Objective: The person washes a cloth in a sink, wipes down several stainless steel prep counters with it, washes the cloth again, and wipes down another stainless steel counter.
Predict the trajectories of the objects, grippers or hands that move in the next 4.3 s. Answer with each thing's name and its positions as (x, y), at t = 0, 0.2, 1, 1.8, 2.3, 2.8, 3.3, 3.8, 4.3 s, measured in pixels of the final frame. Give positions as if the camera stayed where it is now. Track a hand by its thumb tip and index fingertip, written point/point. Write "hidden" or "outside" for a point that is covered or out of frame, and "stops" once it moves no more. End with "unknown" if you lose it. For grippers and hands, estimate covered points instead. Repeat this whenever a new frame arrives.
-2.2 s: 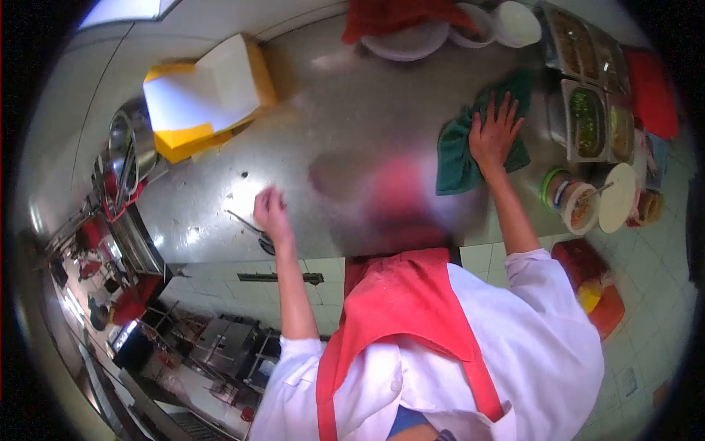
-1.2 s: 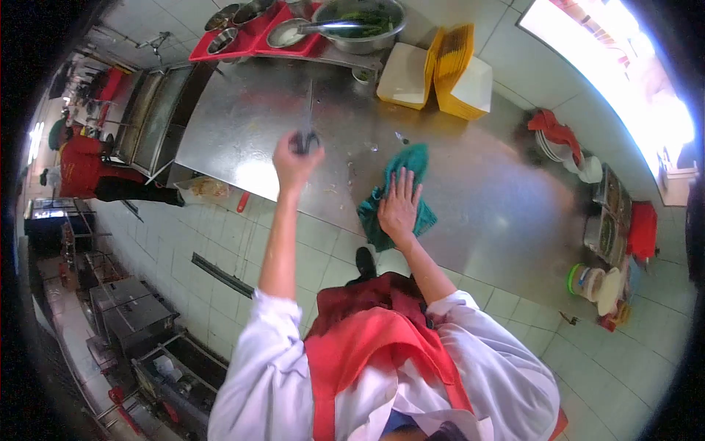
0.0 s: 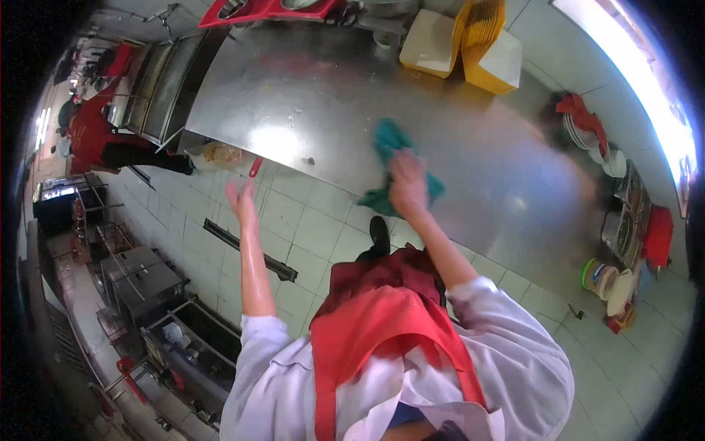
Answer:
green cloth: (399, 171) (454, 205) (407, 162) (422, 120) (456, 126) (466, 90) (436, 119) (449, 134) (443, 119)
stack of yellow takeout boxes: (434, 42) (434, 42) (434, 42) (434, 42) (438, 38) (396, 121) (371, 111) (443, 45) (453, 30)
left hand: (252, 183)/(231, 181) (261, 268)/(261, 270) (301, 311)/(301, 311) (297, 264)/(300, 262) (416, 60)/(420, 63) (352, 133)/(351, 124) (354, 134)/(349, 128) (415, 69)/(414, 68) (429, 47)/(434, 48)
right hand: (399, 183)/(395, 159) (438, 197)/(449, 173) (383, 147)/(392, 125) (427, 95)/(433, 78) (470, 109)/(474, 90) (449, 77)/(457, 55) (428, 104)/(417, 88) (436, 106)/(434, 97) (431, 103)/(429, 87)

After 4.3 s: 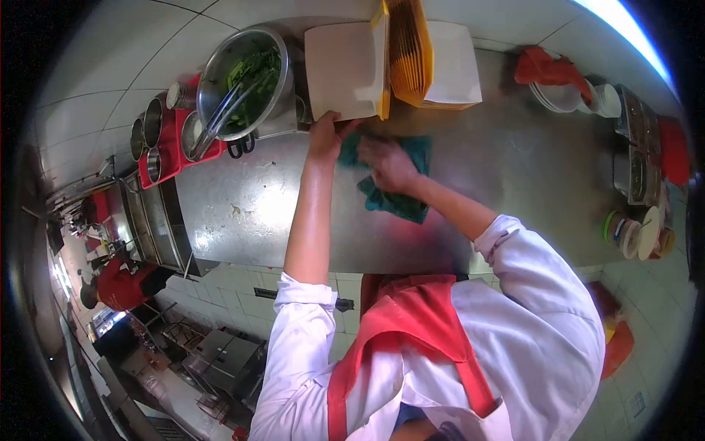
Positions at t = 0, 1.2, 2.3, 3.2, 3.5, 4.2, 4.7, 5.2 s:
green cloth: (394, 176) (496, 186) (498, 110) (515, 138) (566, 204) (566, 262) (367, 235) (593, 256)
stack of yellow takeout boxes: (350, 68) (347, 100) stops
left hand: (337, 112)/(344, 103) (385, 182)/(389, 179) (398, 196)/(404, 197) (433, 191)/(436, 190) (362, 238)/(366, 234) (325, 274)/(331, 269) (382, 289)/(383, 274) (371, 325)/(375, 327)
right hand: (375, 166)/(364, 148) (499, 163)/(509, 143) (482, 83)/(498, 71) (516, 115)/(527, 106) (577, 189)/(589, 186) (568, 250)/(578, 252) (348, 259)/(343, 235) (585, 258)/(591, 254)

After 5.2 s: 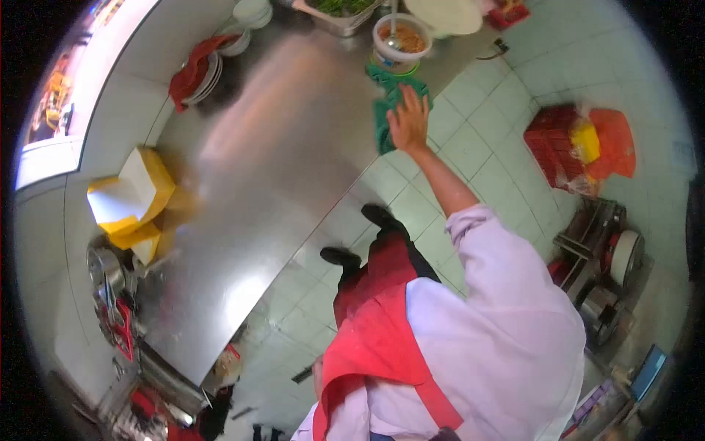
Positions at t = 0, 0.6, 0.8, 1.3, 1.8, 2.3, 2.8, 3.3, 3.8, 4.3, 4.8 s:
green cloth: (397, 105) (383, 131) (383, 111) (205, 290) (195, 362) (205, 347) (192, 375) (188, 388) (182, 390) (192, 321) (163, 316)
left hand: (310, 349)/(318, 348) (319, 346)/(328, 349) (347, 362)/(355, 360) (341, 360)/(346, 353) (326, 375)/(330, 369) (298, 379)/(302, 374) (300, 374)/(301, 370) (255, 411)/(257, 408) (180, 398)/(179, 392) (209, 370)/(208, 365) (292, 408)/(294, 405)
right hand: (387, 119)/(394, 107) (376, 141)/(380, 120) (355, 123)/(369, 102) (214, 310)/(197, 294) (210, 372)/(199, 373) (219, 351)/(208, 357) (203, 378)/(195, 384) (180, 394)/(179, 385) (171, 383)/(167, 374) (185, 325)/(175, 305) (163, 319)/(150, 315)

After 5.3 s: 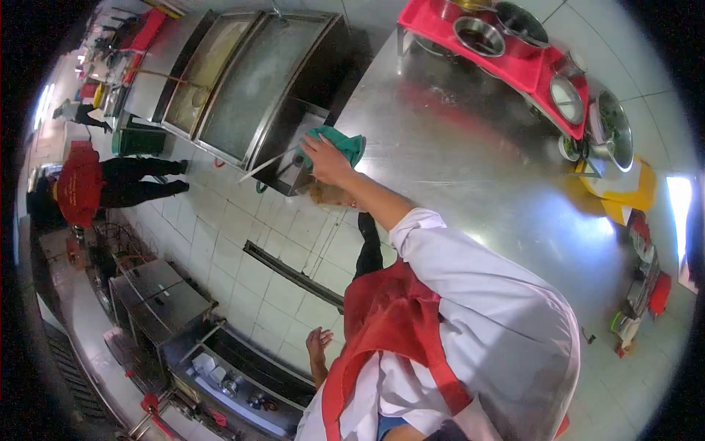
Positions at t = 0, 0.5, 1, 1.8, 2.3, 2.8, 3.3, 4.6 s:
green cloth: (335, 149) (458, 177) (381, 129) (352, 160) (460, 206) (476, 196) (493, 177) (559, 228)
left hand: (319, 327)/(322, 325) (330, 323)/(336, 321) (322, 317)/(326, 316) (331, 311)/(334, 310) (428, 238)/(428, 224) (485, 189)/(481, 167) (499, 175)/(497, 156) (567, 233)/(567, 219)
right hand: (315, 166)/(302, 143) (451, 168)/(465, 148) (374, 120)/(375, 95) (338, 178)/(334, 149) (449, 227)/(456, 197) (481, 194)/(483, 183) (500, 182)/(502, 178) (563, 229)/(565, 224)

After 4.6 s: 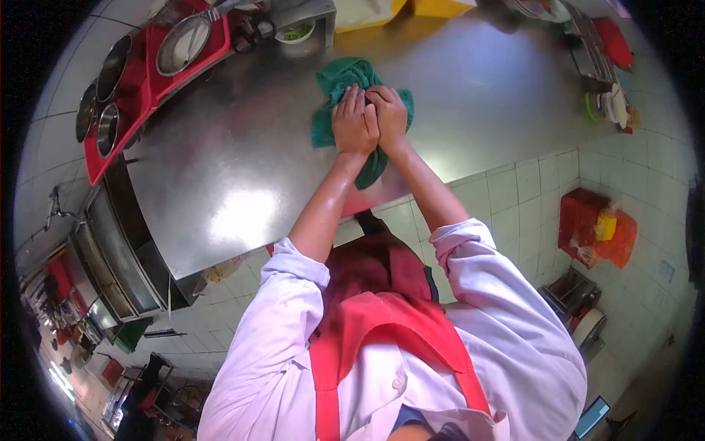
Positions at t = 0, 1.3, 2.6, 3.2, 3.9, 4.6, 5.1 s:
green cloth: (359, 114) (367, 163) (365, 153) (419, 140) (396, 107) (268, 127) (169, 232)
left hand: (371, 108)/(363, 92) (280, 291)/(287, 283) (293, 272)/(299, 263) (290, 275)/(297, 267) (254, 324)/(255, 311) (289, 352)/(298, 348) (224, 345)/(233, 338)
right hand: (366, 108)/(367, 98) (356, 133)/(360, 123) (367, 112)/(366, 113) (430, 108)/(447, 100) (382, 90)/(398, 69) (243, 116)/(250, 89) (156, 228)/(147, 209)

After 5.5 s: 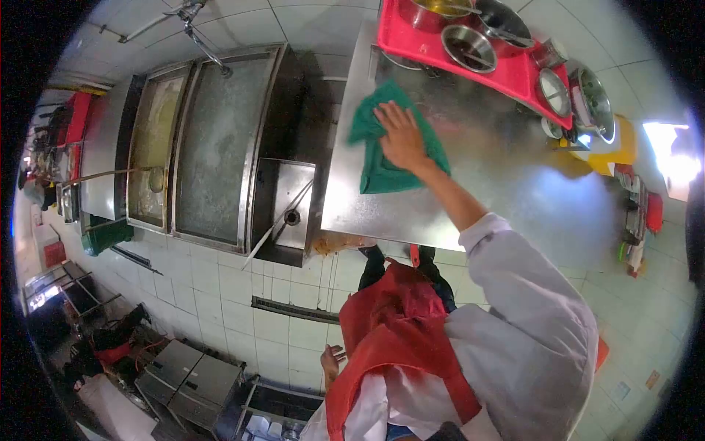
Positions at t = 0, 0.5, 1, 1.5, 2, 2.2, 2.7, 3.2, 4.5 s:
green cloth: (397, 143) (403, 119) (370, 149) (363, 189) (439, 186) (385, 216) (565, 248) (509, 232) (367, 223)
left hand: (325, 341)/(337, 343) (320, 343)/(334, 343) (330, 341)/(342, 342) (320, 325)/(330, 327) (314, 317)/(321, 319) (337, 289)/(339, 289) (412, 270)/(409, 275) (398, 314)/(401, 314) (306, 373)/(308, 367)
right hand: (383, 126)/(387, 100) (385, 97)/(397, 76) (349, 152)/(351, 127) (351, 184)/(355, 154) (416, 183)/(429, 163) (379, 221)/(371, 198) (562, 243)/(577, 238) (487, 254)/(498, 218) (351, 200)/(348, 195)

